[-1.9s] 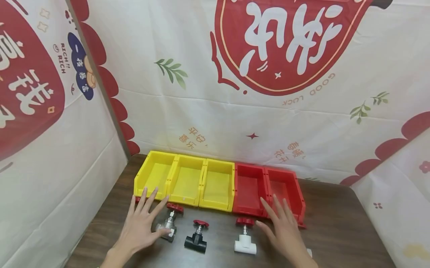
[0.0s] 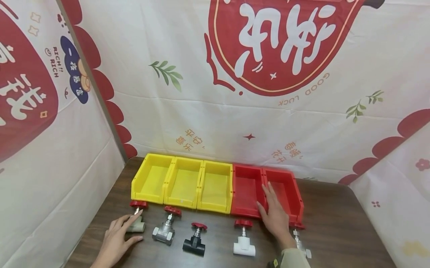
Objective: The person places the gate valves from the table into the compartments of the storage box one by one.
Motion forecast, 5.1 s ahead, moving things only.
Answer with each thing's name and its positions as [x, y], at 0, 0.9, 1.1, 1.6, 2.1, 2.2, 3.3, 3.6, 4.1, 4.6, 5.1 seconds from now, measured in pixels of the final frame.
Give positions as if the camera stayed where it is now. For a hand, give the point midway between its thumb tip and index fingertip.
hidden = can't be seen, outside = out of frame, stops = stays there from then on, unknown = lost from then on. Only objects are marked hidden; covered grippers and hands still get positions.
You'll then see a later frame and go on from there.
gray plastic gate valve with red handwheel: [137, 218] [137, 218] [137, 217] [137, 217] [137, 218] [137, 217] [137, 214] [140, 209] [142, 201] [146, 188] [149, 182]
left hand: [149, 224] [152, 226] [152, 227] [152, 228] [151, 228] [151, 229] [150, 226] [152, 221] [155, 213] [159, 200] [161, 193]

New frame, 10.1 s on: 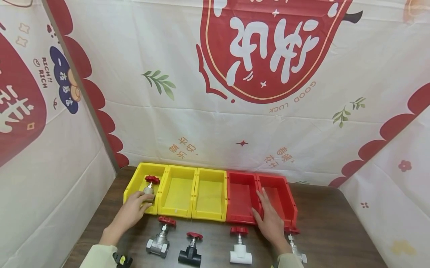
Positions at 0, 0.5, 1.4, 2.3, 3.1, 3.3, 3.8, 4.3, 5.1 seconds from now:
left hand: [159, 200] [159, 211] [173, 238] [177, 248] [176, 249] [177, 249] [178, 248] [178, 249] [178, 243]

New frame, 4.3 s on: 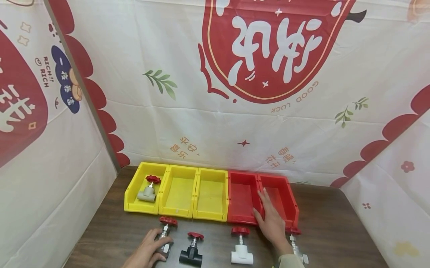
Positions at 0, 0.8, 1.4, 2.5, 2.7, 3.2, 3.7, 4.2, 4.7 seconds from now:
silver metal gate valve with red handwheel: [164, 237] [164, 232] [167, 221] [172, 203] [173, 200] [174, 196] [177, 193] [179, 190] [182, 189]
left hand: [179, 249] [179, 243] [180, 233] [186, 214] [187, 211] [188, 205] [190, 202] [193, 198] [195, 196]

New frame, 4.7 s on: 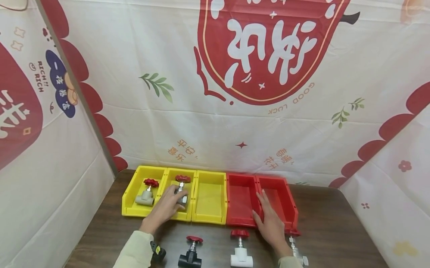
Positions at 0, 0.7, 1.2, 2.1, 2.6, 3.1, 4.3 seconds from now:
left hand: [193, 199] [194, 202] [194, 203] [194, 204] [194, 204] [194, 204] [192, 208]

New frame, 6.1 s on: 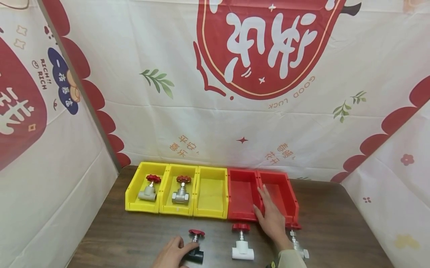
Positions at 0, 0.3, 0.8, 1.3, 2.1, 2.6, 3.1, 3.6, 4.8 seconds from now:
black gate valve with red handwheel: [194, 246] [194, 247] [194, 246] [194, 246] [195, 247] [195, 245] [195, 243] [198, 237] [205, 227]
left hand: [205, 256] [207, 256] [208, 255] [209, 255] [211, 257] [210, 256] [210, 253] [213, 246] [222, 238]

